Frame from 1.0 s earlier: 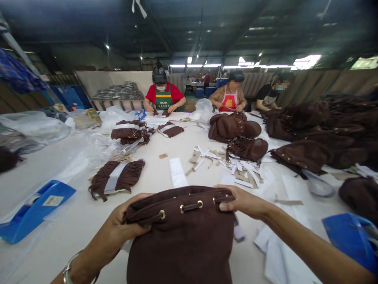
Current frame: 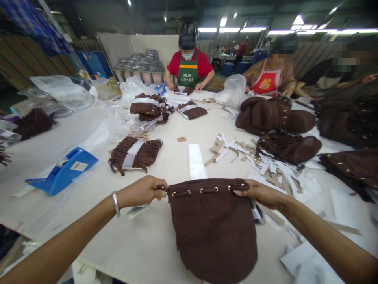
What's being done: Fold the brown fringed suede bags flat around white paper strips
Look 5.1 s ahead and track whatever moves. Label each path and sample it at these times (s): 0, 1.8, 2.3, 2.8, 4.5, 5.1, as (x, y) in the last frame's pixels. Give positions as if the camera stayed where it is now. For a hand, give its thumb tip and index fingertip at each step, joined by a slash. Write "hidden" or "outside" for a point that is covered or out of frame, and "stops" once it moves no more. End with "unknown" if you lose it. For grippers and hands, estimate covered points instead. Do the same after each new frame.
brown fringed suede bag: (213, 227) outside (228, 254) (243, 282) outside (209, 215)
right hand: (237, 194)/(226, 188) (293, 247)/(298, 235) (254, 232)/(255, 223) unknown

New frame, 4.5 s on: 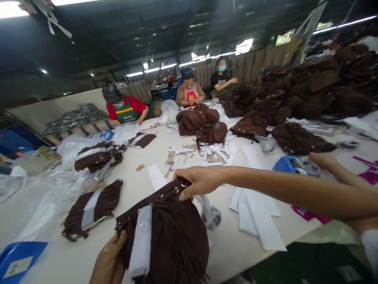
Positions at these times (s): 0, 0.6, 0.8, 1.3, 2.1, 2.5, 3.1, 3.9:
brown fringed suede bag: (165, 237) (157, 207) (158, 205) (157, 203) (156, 206) (154, 206) (160, 205) (162, 205)
left hand: (134, 231)/(133, 223) (131, 213)/(131, 212) (136, 202)/(136, 205) unknown
right hand: (184, 201)/(178, 188) (180, 176)/(173, 173) (175, 177)/(168, 175) (171, 181)/(166, 174) (170, 208)/(163, 201) (163, 209)/(163, 207) (175, 220)/(170, 219) (187, 200)/(183, 198)

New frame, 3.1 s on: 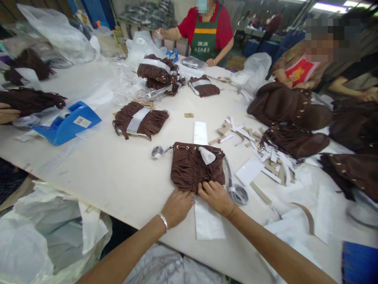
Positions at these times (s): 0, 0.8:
left hand: (193, 202)/(196, 194) (179, 180)/(186, 174)
right hand: (204, 192)/(199, 187) (225, 186)/(221, 181)

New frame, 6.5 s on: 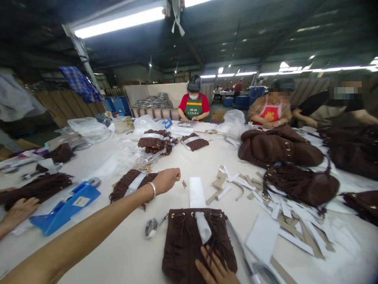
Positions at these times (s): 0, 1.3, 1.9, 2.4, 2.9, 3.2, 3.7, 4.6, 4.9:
brown fringed suede bag: (198, 245) (198, 245) (185, 227) (183, 220) (179, 219) (175, 216) (171, 218) stops
small brown hang tag with string: (184, 184) (173, 223) (171, 199) (170, 190) (166, 194) (168, 194) (171, 193) (164, 199) (161, 201)
left hand: (179, 178)/(179, 180) (166, 217)/(166, 213) (163, 219)/(164, 213) (161, 218)/(164, 215) (160, 219)/(163, 215) (161, 217)/(164, 213) (158, 215)/(159, 216) (155, 214)/(154, 221) (155, 202)/(157, 203)
right hand: (210, 278)/(195, 262) (174, 216)/(172, 219) (172, 193)/(170, 197) (167, 202)/(166, 205) (166, 204)/(166, 207) (167, 205)/(166, 209) (167, 209)/(166, 211) (164, 210)/(160, 209) (160, 199)/(163, 202)

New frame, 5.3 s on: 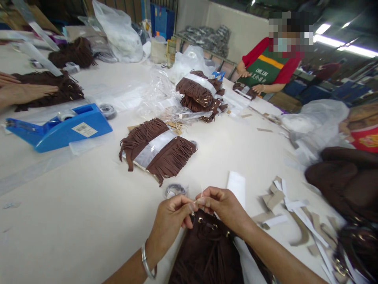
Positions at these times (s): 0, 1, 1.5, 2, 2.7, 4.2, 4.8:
brown fringed suede bag: (213, 254) (213, 254) (213, 254) (213, 254) (213, 254) (215, 265) (230, 249)
small brown hang tag with string: (198, 204) (195, 203) (198, 203) (196, 205) (193, 208) (131, 228) hidden
left hand: (194, 203)/(196, 210) (189, 203)/(190, 211) (188, 215)/(194, 205) (189, 218)/(183, 196) (197, 216)/(185, 191) (140, 224)/(135, 228) unknown
right hand: (198, 199)/(200, 204) (199, 204)/(199, 207) (203, 193)/(202, 192) (191, 194)/(191, 197) (202, 211)/(193, 210) (203, 231)/(196, 212) (270, 225)/(264, 210)

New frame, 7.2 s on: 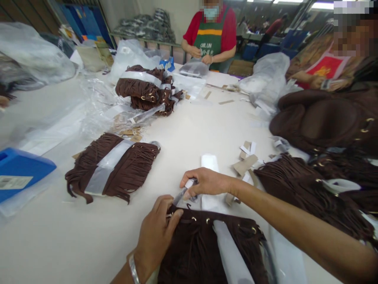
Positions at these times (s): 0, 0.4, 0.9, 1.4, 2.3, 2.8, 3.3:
brown fringed suede bag: (213, 251) (218, 252) (217, 254) (216, 254) (215, 253) (217, 257) (214, 252)
coiled strap wrapped in plastic: (190, 186) (193, 191) (195, 197) (194, 197) (194, 197) (192, 214) hidden
left hand: (178, 211)/(175, 204) (186, 219)/(195, 208) (183, 223)/(190, 219) (185, 215)/(189, 213) (183, 214)/(188, 206) (190, 217)/(194, 220) (195, 222)/(195, 215)
right hand: (186, 198)/(182, 188) (189, 197)/(189, 189) (192, 194)/(193, 195) (190, 193)/(193, 195) (198, 188)/(191, 185) (202, 221)/(199, 215) (207, 227)/(201, 229)

